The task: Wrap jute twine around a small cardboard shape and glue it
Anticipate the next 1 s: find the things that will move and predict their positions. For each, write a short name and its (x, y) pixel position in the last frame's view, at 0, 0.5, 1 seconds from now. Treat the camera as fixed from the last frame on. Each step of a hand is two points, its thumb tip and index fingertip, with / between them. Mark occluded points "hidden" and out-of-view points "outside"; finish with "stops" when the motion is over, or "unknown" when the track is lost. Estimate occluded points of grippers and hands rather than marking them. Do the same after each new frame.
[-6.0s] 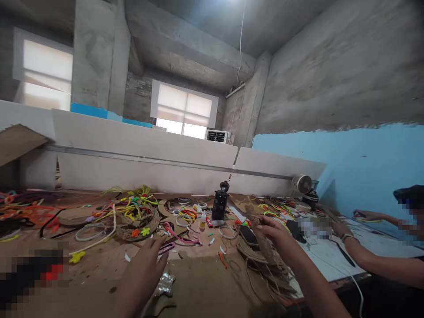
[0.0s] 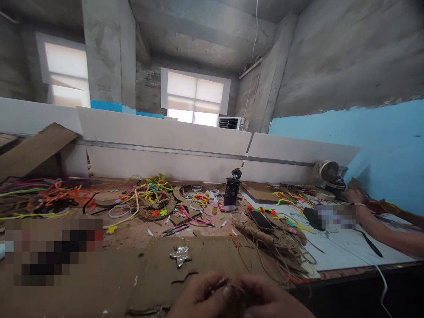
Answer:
long strand of jute twine: (227, 287) (255, 240) (215, 278)
left hand: (235, 285)/(235, 302) (197, 262)/(202, 282) (209, 265)/(220, 301)

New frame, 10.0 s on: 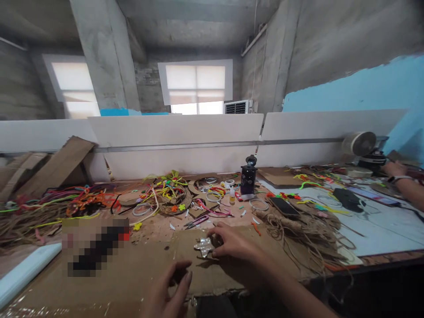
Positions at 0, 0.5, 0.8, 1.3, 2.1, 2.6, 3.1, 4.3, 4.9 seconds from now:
small cardboard star with a shiny side: (204, 247) (202, 244) (202, 254) (200, 260) (195, 258) (200, 259) (201, 262) stops
long strand of jute twine: (215, 237) (226, 226) (258, 258) (256, 258) (229, 247) (212, 247) (204, 248) (198, 247) (197, 248)
right hand: (214, 256)/(207, 238) (215, 249)/(212, 239) (211, 261)/(207, 245) (211, 261)/(207, 238) (234, 248)/(223, 248) (212, 248)/(211, 250) (207, 248)/(204, 252) (204, 247)/(205, 257) (204, 249)/(198, 253)

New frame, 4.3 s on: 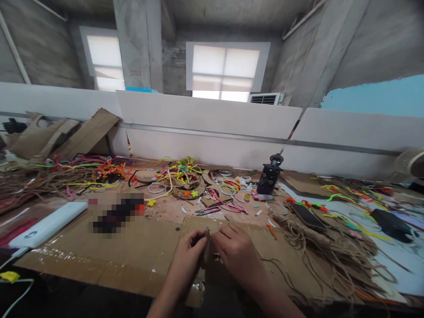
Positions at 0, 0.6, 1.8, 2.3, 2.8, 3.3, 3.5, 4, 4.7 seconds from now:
small cardboard star with a shiny side: (208, 250) (209, 250) (211, 249) (213, 250) (216, 245) (218, 253) (218, 253) (215, 251) (213, 252)
long strand of jute twine: (211, 234) (209, 235) (213, 237) (215, 238) (218, 235) (217, 241) (215, 241) (214, 239) (211, 239)
left hand: (209, 239)/(211, 240) (211, 240)/(208, 242) (215, 239)/(209, 243) (217, 241)/(211, 244) (214, 237)/(211, 238) (215, 245)/(217, 246) (215, 246)/(217, 248) (211, 243)/(213, 244) (210, 241)/(212, 240)
right hand: (217, 236)/(216, 246) (216, 238)/(210, 240) (220, 236)/(214, 236) (222, 236)/(217, 238) (224, 235)/(221, 238) (220, 238)/(218, 243) (219, 239)/(215, 241) (221, 237)/(218, 239) (217, 239)/(214, 243)

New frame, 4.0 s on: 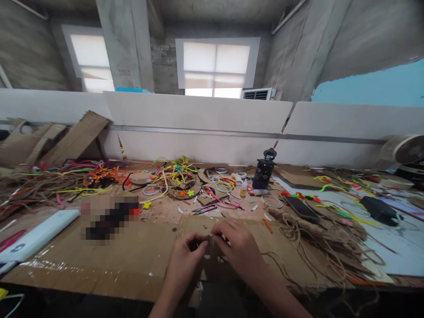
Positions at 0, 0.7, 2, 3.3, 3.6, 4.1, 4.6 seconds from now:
right hand: (217, 235)/(214, 238) (213, 238)/(210, 242) (217, 237)/(212, 242) (217, 243)/(211, 231) (223, 244)/(216, 234) (220, 237)/(217, 238) (222, 242)/(219, 246)

